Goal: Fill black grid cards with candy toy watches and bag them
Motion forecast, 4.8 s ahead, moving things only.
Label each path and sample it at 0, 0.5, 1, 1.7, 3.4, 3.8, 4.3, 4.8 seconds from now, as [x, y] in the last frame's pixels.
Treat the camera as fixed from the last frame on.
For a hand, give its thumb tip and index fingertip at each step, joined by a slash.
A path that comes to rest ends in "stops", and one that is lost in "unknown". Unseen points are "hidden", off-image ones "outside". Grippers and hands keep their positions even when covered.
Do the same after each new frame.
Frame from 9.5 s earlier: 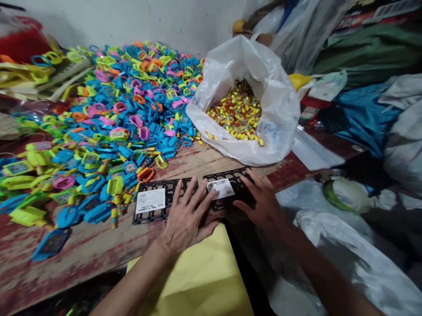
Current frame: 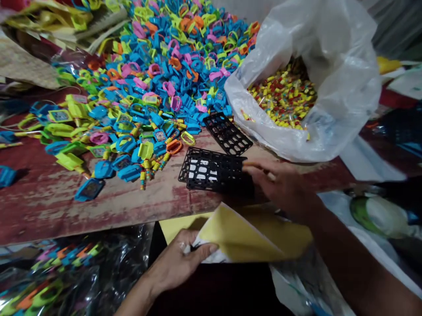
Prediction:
stack of black grid cards: [218, 172] [224, 163] [224, 163] [224, 163] [217, 170] [222, 169] [225, 168] [226, 169]
yellow-backed label sheet: [244, 237] [220, 198] [238, 213] [216, 216] [206, 240] stops
white printed label: hidden [256, 201] [256, 201] [239, 222] [250, 155] [258, 158] [263, 161] [266, 159]
left hand: [216, 243]/[208, 257] [189, 198]/[189, 209] [209, 202]/[213, 189] [221, 193]/[215, 197] unknown

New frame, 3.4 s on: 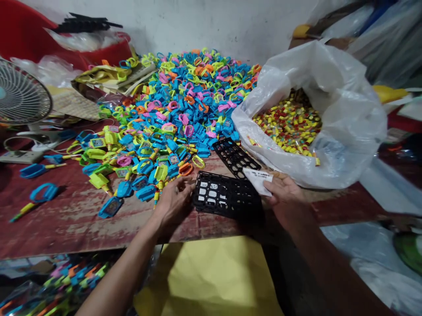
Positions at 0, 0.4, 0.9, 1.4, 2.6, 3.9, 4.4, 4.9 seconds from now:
stack of black grid cards: [226, 195] [231, 193] [234, 193] stops
black grid card: [236, 158] [236, 158] [236, 158] [236, 158] [236, 158] [236, 158] [234, 156] [240, 140]
white printed label: [258, 181] [267, 183] [273, 187] [276, 185] [222, 193] stops
right hand: [264, 180]/[270, 175] [268, 184]/[272, 178] [275, 184]/[274, 181] [278, 182]/[281, 179] [224, 190]/[228, 182] [221, 210]/[230, 186] [252, 162]/[249, 160] [266, 145]/[260, 141]

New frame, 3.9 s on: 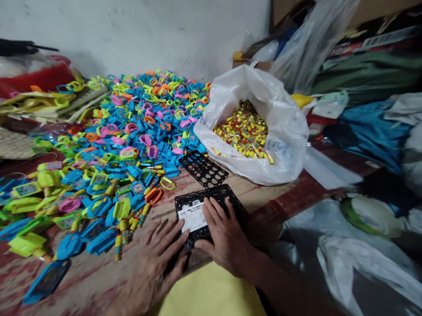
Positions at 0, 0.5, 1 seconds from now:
black grid card: [203, 169] [203, 169] [203, 156]
left hand: [181, 253]/[190, 231] [174, 183]/[182, 169] unknown
right hand: [196, 236]/[201, 205] [220, 172]/[219, 171] [225, 157]/[220, 154]

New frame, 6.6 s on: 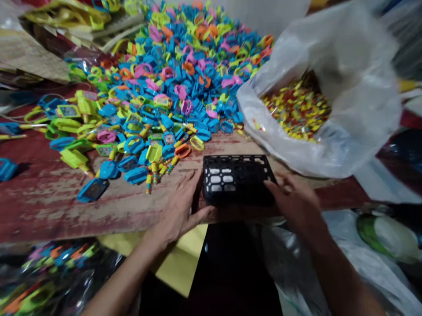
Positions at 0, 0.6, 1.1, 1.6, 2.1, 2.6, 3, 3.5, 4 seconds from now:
yellow-backed label sheet: [171, 255] [164, 253] [200, 273] [223, 284] [224, 279] [225, 283] [229, 271] [211, 259] [211, 259]
white printed label: hidden hidden [191, 287] [250, 312] [265, 310] outside outside [253, 177] [227, 174]
left hand: [207, 205]/[201, 172] [159, 270]/[168, 256] [151, 303]/[147, 247] [221, 258]/[209, 266] [228, 262]/[210, 267] [228, 260]/[210, 269] [214, 256]/[205, 269] [219, 203]/[222, 188] [211, 188]/[204, 169]
right hand: [273, 179]/[279, 172] [197, 253]/[175, 251] [240, 250]/[229, 236] [245, 266]/[220, 250] [243, 276]/[220, 266] [256, 283]/[243, 291] outside [256, 173]/[260, 164] [236, 167]/[236, 160]

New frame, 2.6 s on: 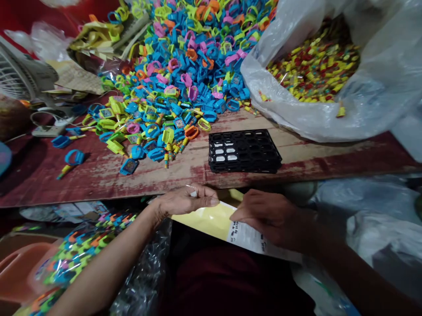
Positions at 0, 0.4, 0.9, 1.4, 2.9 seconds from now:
yellow-backed label sheet: [224, 225] [234, 226] [221, 219] stops
white printed label: [245, 235] [268, 249] [242, 138] [222, 140] [220, 143]
left hand: [221, 202]/[210, 211] [217, 208]/[211, 218] [217, 165]/[218, 153] [212, 157]/[205, 142] [211, 172]/[217, 154]
right hand: [242, 215]/[232, 221] [294, 281]/[275, 273] [250, 138]/[255, 130] [233, 137]/[233, 131] [243, 136]/[249, 116]

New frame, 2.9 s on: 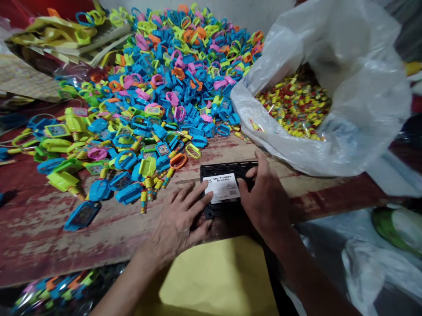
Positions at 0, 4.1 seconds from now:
stack of black grid cards: [232, 189] [415, 150]
black grid card: [232, 183] [419, 146]
white printed label: [221, 188] [418, 134]
right hand: [246, 177]/[251, 154] outside

